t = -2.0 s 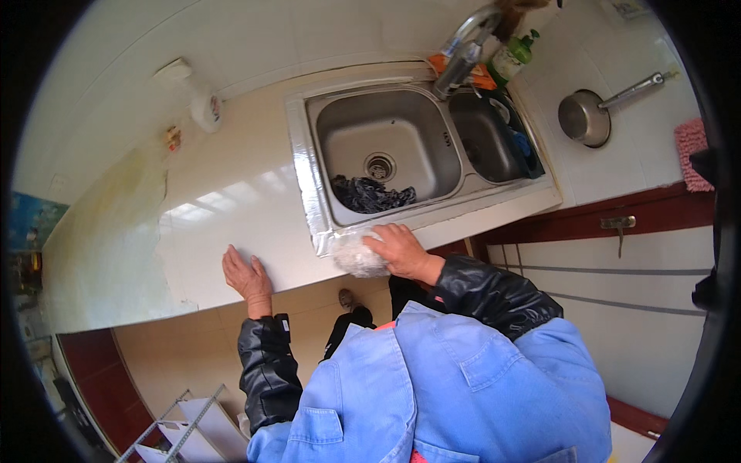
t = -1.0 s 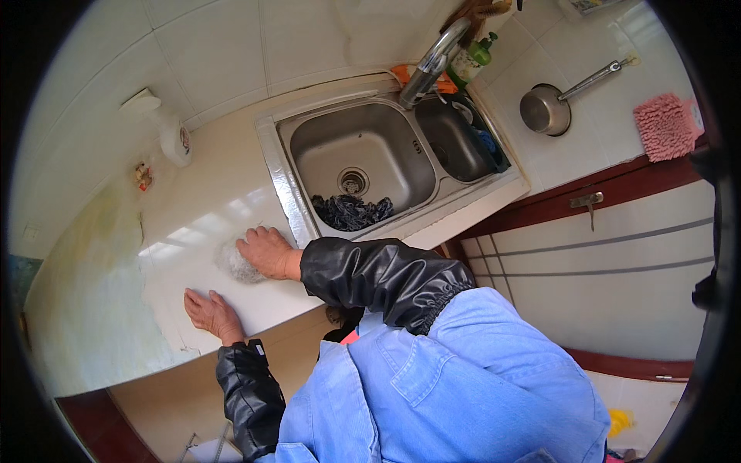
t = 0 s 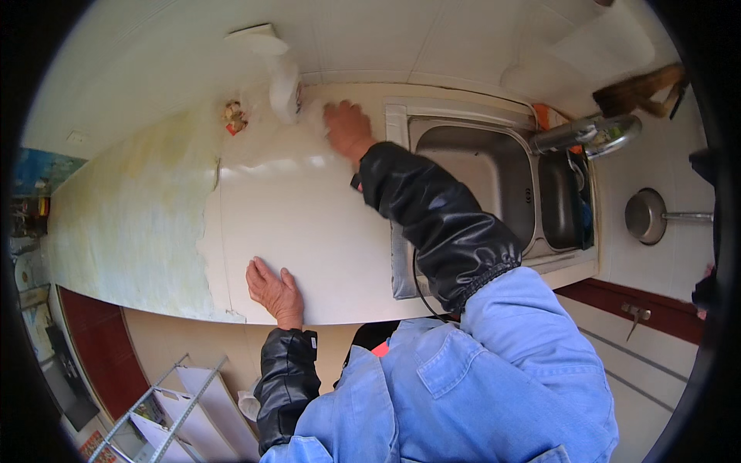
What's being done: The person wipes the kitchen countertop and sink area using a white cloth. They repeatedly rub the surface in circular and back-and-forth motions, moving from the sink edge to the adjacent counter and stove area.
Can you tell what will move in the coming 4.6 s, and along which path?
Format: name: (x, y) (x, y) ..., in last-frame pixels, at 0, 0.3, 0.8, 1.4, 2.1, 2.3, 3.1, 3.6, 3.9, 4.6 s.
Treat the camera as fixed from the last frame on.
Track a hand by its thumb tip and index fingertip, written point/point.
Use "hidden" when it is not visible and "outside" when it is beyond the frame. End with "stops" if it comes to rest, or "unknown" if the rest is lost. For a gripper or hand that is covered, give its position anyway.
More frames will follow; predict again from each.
white cloth: (321, 119) (320, 196) (324, 142) (314, 184) (275, 224) (280, 263) (286, 241) (322, 211) (234, 267) (312, 247)
left hand: (283, 271)/(255, 258) (281, 270)/(254, 258) (283, 271)/(253, 259) (286, 265)/(257, 254) (299, 278)/(285, 261) (260, 283)/(244, 270) (214, 293)/(239, 276) (234, 282)/(206, 268) stops
right hand: (336, 124)/(334, 115) (340, 197)/(328, 181) (336, 146)/(333, 131) (332, 193)/(328, 171) (302, 229)/(285, 208) (310, 265)/(285, 245) (319, 243)/(296, 218) (339, 222)/(337, 194) (261, 268)/(243, 248) (335, 261)/(328, 233)

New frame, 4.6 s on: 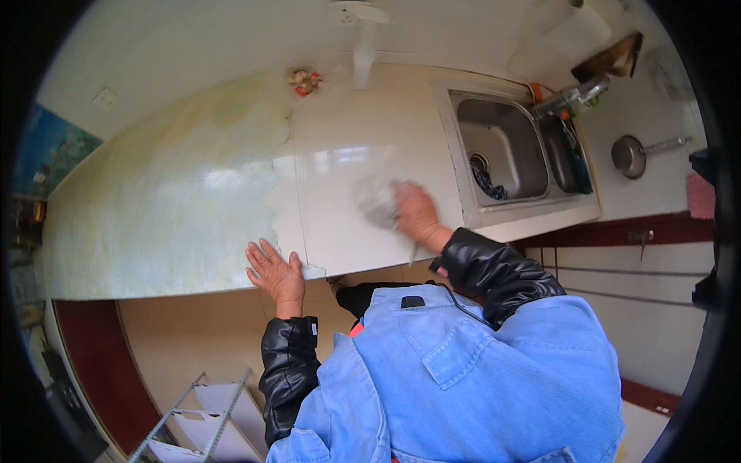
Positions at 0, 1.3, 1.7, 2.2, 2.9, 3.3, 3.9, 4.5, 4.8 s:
white cloth: (377, 200) (353, 196) (301, 159) (274, 120) (245, 165) (297, 233) (381, 246) (382, 228) (330, 278)
left hand: (292, 255)/(260, 241) (256, 261)/(229, 258) (260, 261)/(231, 258) (265, 262)/(235, 258) (265, 263)/(235, 259) (265, 264)/(236, 260) (265, 259)/(237, 255) (273, 259)/(247, 249) unknown
right hand: (400, 212)/(393, 184) (377, 205)/(366, 177) (318, 171)/(307, 142) (281, 126)/(285, 106) (261, 179)/(250, 154) (323, 233)/(307, 210) (406, 255)/(407, 228) (396, 242)/(401, 212) (350, 274)/(335, 254)

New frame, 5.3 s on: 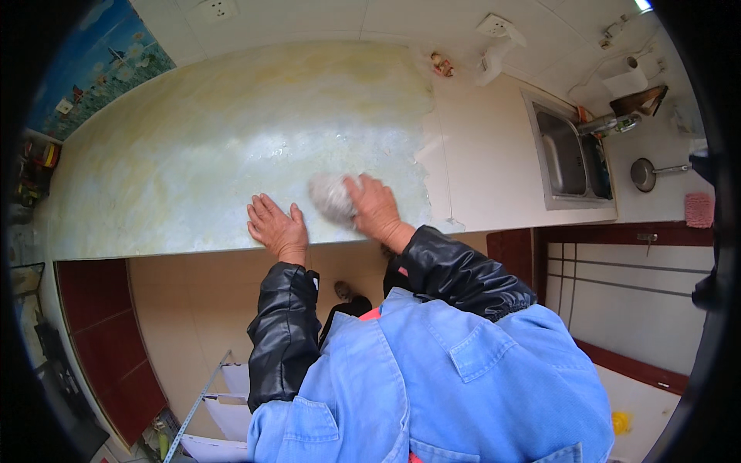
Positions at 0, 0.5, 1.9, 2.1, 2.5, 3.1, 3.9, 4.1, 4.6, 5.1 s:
white cloth: (333, 198) (345, 172) (352, 127) (347, 116) (400, 88) (285, 75) (420, 104) (320, 114) (318, 107) (232, 151)
left hand: (292, 207)/(260, 195) (298, 205)/(267, 193) (258, 213)/(234, 196) (220, 210)/(198, 198) (223, 215)/(198, 200) (225, 219)/(199, 203) (225, 217)/(199, 202) (227, 215)/(200, 201) (222, 219)/(199, 201) (188, 210)/(167, 198)
right hand: (360, 205)/(353, 174) (361, 190)/(361, 158) (359, 140)/(366, 112) (360, 134)/(367, 106) (408, 96)/(419, 87) (293, 80)/(301, 66) (420, 112)/(437, 99) (334, 127)/(339, 102) (321, 120)/(332, 92) (253, 160)/(244, 130)

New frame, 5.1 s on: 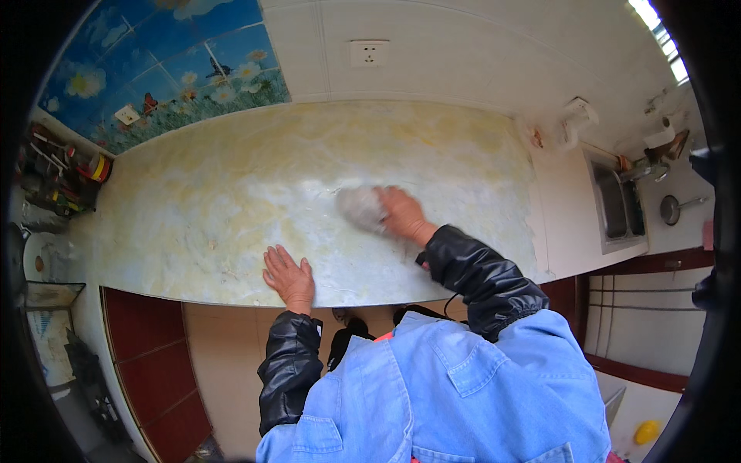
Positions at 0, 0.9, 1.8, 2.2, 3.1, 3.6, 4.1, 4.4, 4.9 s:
white cloth: (362, 207) (284, 160) (251, 205) (316, 196) (482, 226) (385, 284) (452, 264) (362, 277) (301, 284)
left hand: (304, 261)/(278, 246) (315, 265)/(285, 249) (317, 264)/(288, 247) (299, 270)/(273, 251) (253, 265)/(231, 256) (249, 263)/(229, 254) (249, 263)/(228, 254) (252, 265)/(231, 255) (264, 266)/(238, 256)
right hand: (384, 218)/(377, 188) (299, 169)/(294, 146) (275, 215)/(261, 192) (342, 208)/(331, 180) (477, 244)/(492, 222) (407, 295)/(403, 268) (454, 275)/(473, 252) (385, 293)/(382, 262) (328, 300)/(316, 269)

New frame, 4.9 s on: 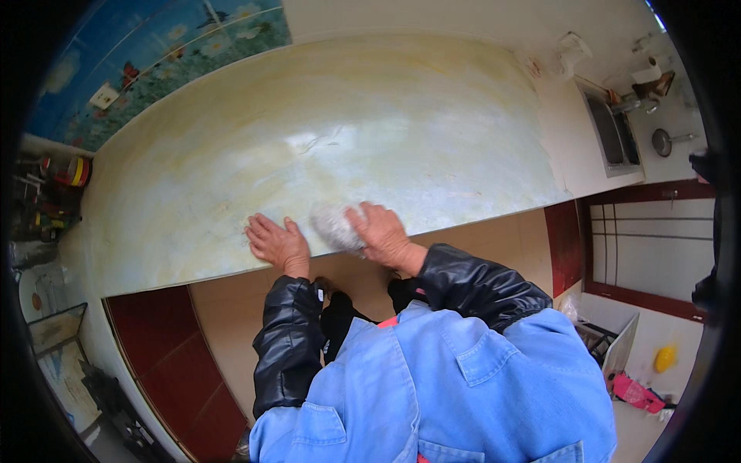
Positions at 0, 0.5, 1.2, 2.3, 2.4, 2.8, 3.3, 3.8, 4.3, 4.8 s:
white cloth: (337, 227) (388, 176) (287, 180) (359, 71) (329, 63) (184, 127) (232, 111) (414, 87) (234, 120) (206, 183)
left hand: (287, 220)/(256, 215) (246, 233)/(220, 222) unknown
right hand: (368, 240)/(354, 206) (396, 199)/(403, 163) (302, 200)/(296, 167) (358, 70)/(375, 62) (327, 68)/(342, 60) (194, 139)/(193, 121) (253, 117)/(246, 94) (418, 101)/(432, 84) (245, 135)/(246, 108) (227, 193)/(215, 165)

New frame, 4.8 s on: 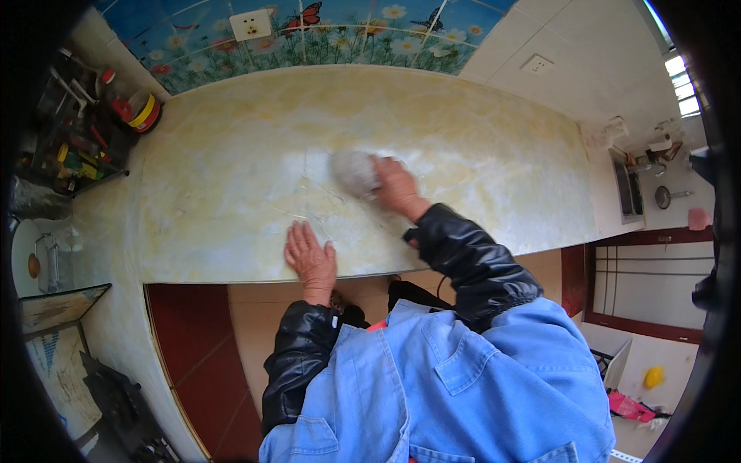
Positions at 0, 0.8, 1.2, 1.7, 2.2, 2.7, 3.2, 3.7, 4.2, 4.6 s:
white cloth: (354, 174) (280, 259) (417, 226) (429, 218) (524, 221) (432, 205) (258, 243) (261, 191) (385, 101) (245, 101)
left hand: (326, 244)/(298, 224) (249, 241)/(225, 231) (241, 242)/(219, 231) (236, 243)/(214, 233) (233, 245)/(213, 234) (244, 243)/(221, 233) (251, 244)/(228, 230) (197, 241)/(176, 233) (201, 249)/(176, 239) (204, 250)/(178, 239)
right hand: (379, 190)/(374, 158) (312, 266)/(291, 242) (434, 244)/(440, 214) (442, 244)/(451, 212) (516, 233)/(535, 219) (441, 224)/(452, 195) (294, 251)/(275, 223) (283, 204)/(276, 178) (382, 113)/(394, 100) (255, 112)/(257, 93)

